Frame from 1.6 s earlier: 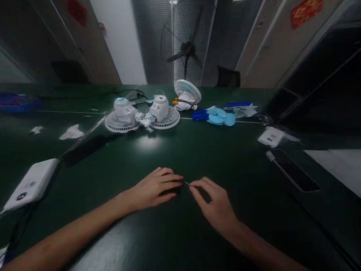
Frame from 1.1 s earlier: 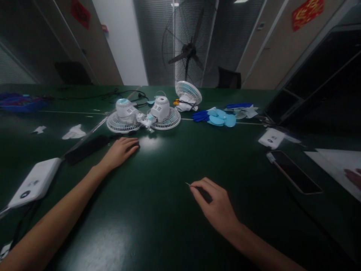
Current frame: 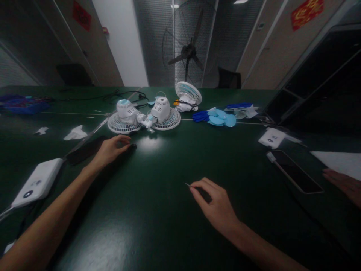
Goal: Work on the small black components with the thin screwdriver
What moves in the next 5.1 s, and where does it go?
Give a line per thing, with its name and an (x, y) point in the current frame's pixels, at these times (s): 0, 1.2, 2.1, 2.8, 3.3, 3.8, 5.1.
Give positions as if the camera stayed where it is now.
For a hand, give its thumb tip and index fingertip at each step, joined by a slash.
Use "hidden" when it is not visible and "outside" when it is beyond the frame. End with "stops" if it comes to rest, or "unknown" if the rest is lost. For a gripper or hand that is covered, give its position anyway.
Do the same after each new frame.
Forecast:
thin black-handled screwdriver: (199, 191) (196, 198) stops
small black component with green circuit board: (131, 146) (174, 187) (175, 195) (132, 144) (123, 142) stops
left hand: (130, 146)/(130, 139) (173, 193)/(181, 180) (175, 207)/(187, 193) (132, 147)/(133, 143) (118, 145)/(117, 144) (118, 145)/(119, 143) (126, 144)/(125, 138)
right hand: (194, 189)/(190, 192) (192, 194)/(187, 196) stops

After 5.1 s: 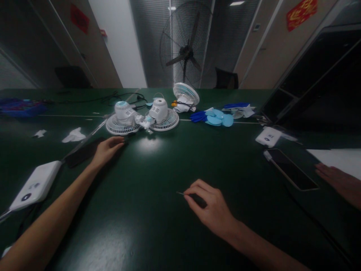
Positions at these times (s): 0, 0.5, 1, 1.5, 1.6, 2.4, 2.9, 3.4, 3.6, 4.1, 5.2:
small black component with green circuit board: (122, 143) (173, 190) (174, 193) (175, 194) (168, 179) (130, 144) (130, 144) (129, 145) (130, 146) (129, 145) (173, 185)
left hand: (125, 145)/(124, 140) (174, 193)/(179, 184) (178, 204)/(185, 188) (170, 199)/(180, 193) (162, 182)/(171, 179) (123, 150)/(122, 150) (119, 153)/(120, 153) (127, 145)/(128, 142) (127, 145)/(128, 142) (127, 147)/(127, 144) (172, 188)/(176, 185)

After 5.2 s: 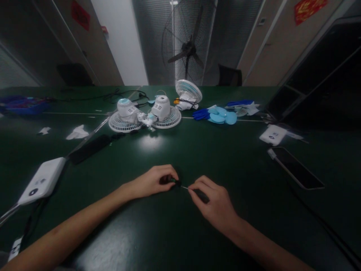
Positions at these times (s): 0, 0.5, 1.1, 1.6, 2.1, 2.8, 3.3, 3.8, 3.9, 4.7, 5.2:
small black component with green circuit board: (175, 182) (179, 188) (154, 155) (125, 141) (126, 141) (133, 148) (177, 184) (179, 189) stops
left hand: (175, 186)/(179, 182) (181, 196)/(188, 188) (151, 156)/(156, 154) (122, 145)/(121, 139) (123, 141)/(123, 138) (131, 147)/(131, 147) (178, 190)/(185, 186) (178, 193)/(186, 183) (178, 194)/(187, 181) (177, 192)/(187, 179) (177, 195)/(184, 193)

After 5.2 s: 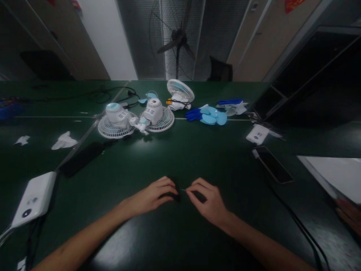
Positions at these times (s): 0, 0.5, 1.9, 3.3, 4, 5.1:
small black component with green circuit board: (175, 196) (139, 152) (139, 152) (174, 186) (177, 193) (134, 150)
left hand: (174, 202)/(180, 199) (138, 154)/(141, 151) (140, 153)/(139, 149) (173, 192)/(178, 183) (176, 200)/(183, 189) (130, 151)/(128, 150)

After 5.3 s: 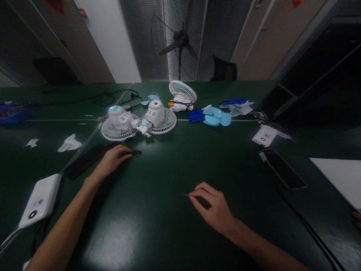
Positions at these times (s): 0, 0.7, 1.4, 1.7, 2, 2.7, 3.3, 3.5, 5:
small black component with green circuit board: (136, 153) (138, 152) (173, 187) (178, 196) (179, 197) (178, 198) (176, 195) (158, 166) (137, 150)
left hand: (132, 156)/(132, 153) (136, 153)/(136, 152) (173, 189)/(177, 187) (180, 201)/(183, 196) (180, 202)/(184, 197) (181, 204)/(184, 200) (169, 194)/(179, 194) (151, 168)/(160, 166) (132, 152)/(134, 149)

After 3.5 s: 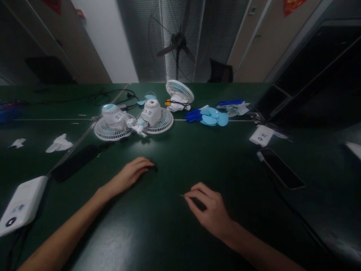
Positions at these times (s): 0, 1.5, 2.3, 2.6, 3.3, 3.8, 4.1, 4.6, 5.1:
thin black-handled screwdriver: (193, 199) (194, 201) (193, 201) (193, 201) (192, 201) (190, 204) (188, 205) (202, 194) (203, 191)
small black component with green circuit board: (153, 167) (132, 151) (133, 150) (133, 151) (176, 196) (175, 198) (174, 201) (178, 205) (140, 156)
left hand: (146, 169)/(155, 167) (126, 152)/(128, 150) (133, 152)/(131, 143) (134, 154)/(132, 145) (173, 200)/(179, 196) (176, 203)/(180, 199) (176, 208)/(178, 204) (176, 211)/(181, 206) (139, 164)/(143, 157)
right hand: (189, 198)/(184, 199) (189, 199)/(186, 203) (189, 199)/(186, 203) (189, 199)/(185, 202) (190, 199)/(185, 200) (186, 202)/(181, 203) (184, 203)/(180, 204) (197, 191)/(193, 194) (198, 188)/(195, 191)

